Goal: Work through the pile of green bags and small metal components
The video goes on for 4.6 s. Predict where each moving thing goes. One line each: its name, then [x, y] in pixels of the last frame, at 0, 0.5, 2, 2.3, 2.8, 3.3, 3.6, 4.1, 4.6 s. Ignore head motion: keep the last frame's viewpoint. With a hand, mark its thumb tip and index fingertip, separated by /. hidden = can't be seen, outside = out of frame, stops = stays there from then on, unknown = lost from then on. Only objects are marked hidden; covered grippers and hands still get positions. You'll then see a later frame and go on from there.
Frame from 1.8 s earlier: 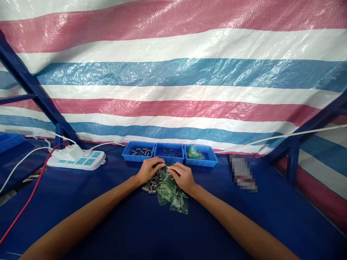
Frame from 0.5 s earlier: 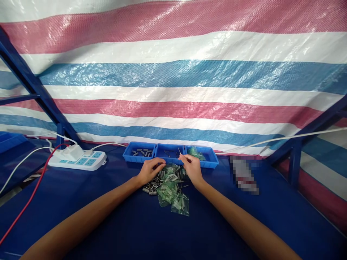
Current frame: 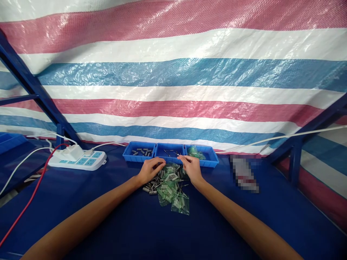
right hand: [181, 155]/[177, 159] [172, 169]/[174, 171] [164, 178]/[160, 176] [171, 167]/[167, 168] [172, 167]/[169, 169] [173, 166]/[169, 164] stops

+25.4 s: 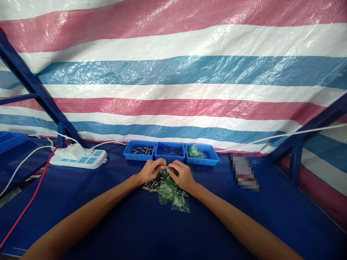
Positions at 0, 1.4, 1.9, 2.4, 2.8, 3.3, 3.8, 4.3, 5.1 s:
small metal cylinder: [166, 167] [168, 166] [168, 165] [167, 163] [156, 146] hidden hidden hidden hidden
left hand: [164, 166]/[165, 166] [165, 166]/[159, 172] [166, 167]/[166, 165] [165, 163]/[166, 162] [155, 147]/[155, 145] [150, 147]/[151, 145] [156, 156]/[157, 157] [159, 157]/[160, 156] [157, 156]/[157, 155]
right hand: [169, 169]/[167, 167] [171, 168]/[168, 166] [172, 167]/[169, 164] [172, 166]/[168, 164] [172, 166]/[167, 166] [172, 167]/[167, 166] [172, 167]/[167, 166] [172, 167]/[168, 167] [180, 159]/[178, 154]

